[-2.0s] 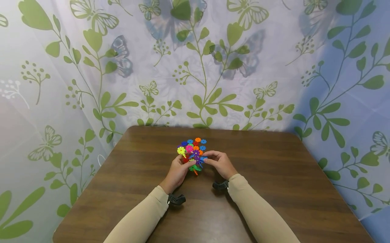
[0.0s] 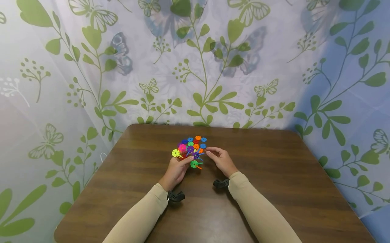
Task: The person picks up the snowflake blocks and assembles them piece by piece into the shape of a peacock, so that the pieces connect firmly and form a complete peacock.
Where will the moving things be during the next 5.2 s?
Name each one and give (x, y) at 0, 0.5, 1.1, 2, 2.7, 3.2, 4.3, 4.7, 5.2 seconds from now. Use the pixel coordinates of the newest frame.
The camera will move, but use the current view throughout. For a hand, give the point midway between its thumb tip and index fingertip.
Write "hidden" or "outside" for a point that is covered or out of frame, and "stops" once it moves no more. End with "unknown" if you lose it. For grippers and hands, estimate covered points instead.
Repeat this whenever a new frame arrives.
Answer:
light blue snowflake block: (203, 146) (202, 146) (205, 146) (204, 150) (199, 155) (198, 156) (198, 156) (197, 153) hidden
right hand: (209, 151) (204, 148) (205, 147) (207, 149) (202, 155) (201, 156) (200, 157) (203, 149) (202, 155)

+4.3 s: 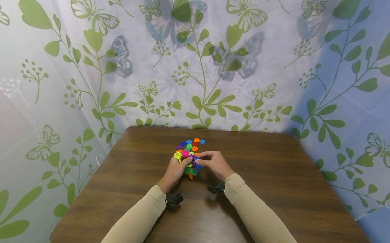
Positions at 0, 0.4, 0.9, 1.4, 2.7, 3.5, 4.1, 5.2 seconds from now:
left hand: (194, 157) (191, 154) (187, 152) (185, 151) (193, 156) (194, 158) (192, 157) (188, 153)
right hand: (199, 160) (202, 151) (201, 157) (200, 159) (205, 155) (201, 159) (200, 156) (204, 142)

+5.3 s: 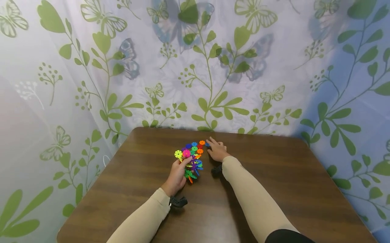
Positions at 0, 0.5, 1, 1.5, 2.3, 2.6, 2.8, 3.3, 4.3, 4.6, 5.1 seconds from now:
light blue snowflake block: (208, 144) (210, 154) (214, 159) (205, 156) (202, 160) (202, 161) (201, 161) hidden hidden hidden hidden
orange snowflake block: (202, 142) (202, 142) (202, 142) (202, 142) (202, 142) (202, 142) (202, 142) (202, 142) (202, 142) (205, 147) (205, 155)
left hand: (193, 157) (194, 157) (196, 159) (198, 159) (200, 161) (200, 162) (200, 162) (195, 156) stops
right hand: (210, 145) (214, 155) (215, 159) (208, 156) (204, 160) (204, 161) (203, 161) (209, 152) (206, 145) (208, 150) (206, 156)

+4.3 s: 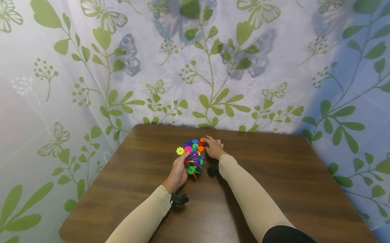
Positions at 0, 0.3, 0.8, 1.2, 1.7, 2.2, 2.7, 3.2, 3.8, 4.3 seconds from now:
orange snowflake block: (203, 140) (206, 144) (205, 152) (206, 154) (208, 148) (203, 151) (200, 154) (199, 154) hidden hidden
left hand: (193, 152) (194, 153) (195, 154) (195, 154) (197, 154) (196, 152) (197, 153) (196, 151) (186, 147) (185, 147)
right hand: (207, 143) (209, 147) (207, 153) (207, 156) (211, 149) (206, 152) (204, 153) (203, 152) (208, 156) (202, 167)

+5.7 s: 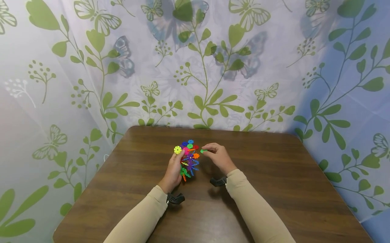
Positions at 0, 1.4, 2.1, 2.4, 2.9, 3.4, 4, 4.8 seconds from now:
multicolored snowflake block assembly: (188, 161) (194, 167) (194, 166) (190, 163) (187, 161) (188, 161) (190, 162) (193, 167)
orange snowflake block: (196, 156) (196, 156) (196, 156) (196, 156) (196, 156) (198, 155) (205, 156) (204, 150)
left hand: (187, 151) (197, 158) (196, 156) (189, 153) (185, 150) (186, 150) (189, 152) (197, 156)
right hand: (205, 151) (202, 155) (200, 153) (207, 146) (201, 153) (199, 157) (207, 156) (207, 151)

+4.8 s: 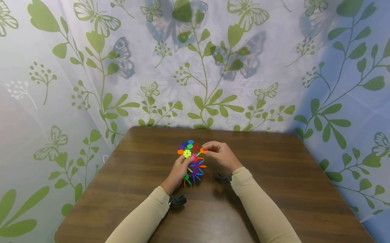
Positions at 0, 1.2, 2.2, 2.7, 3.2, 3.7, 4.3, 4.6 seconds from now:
multicolored snowflake block assembly: (193, 167) (197, 169) (196, 168) (192, 164) (184, 157) (180, 156) (184, 158) (187, 160)
red snowflake block: hidden hidden hidden hidden (186, 168) (186, 168) (193, 167) (203, 161)
left hand: (197, 156) (202, 160) (200, 158) (193, 154) (182, 148) (178, 146) (182, 148) (188, 151)
right hand: (206, 151) (203, 155) (201, 155) (205, 145) (198, 154) (187, 168) (193, 167) (202, 162)

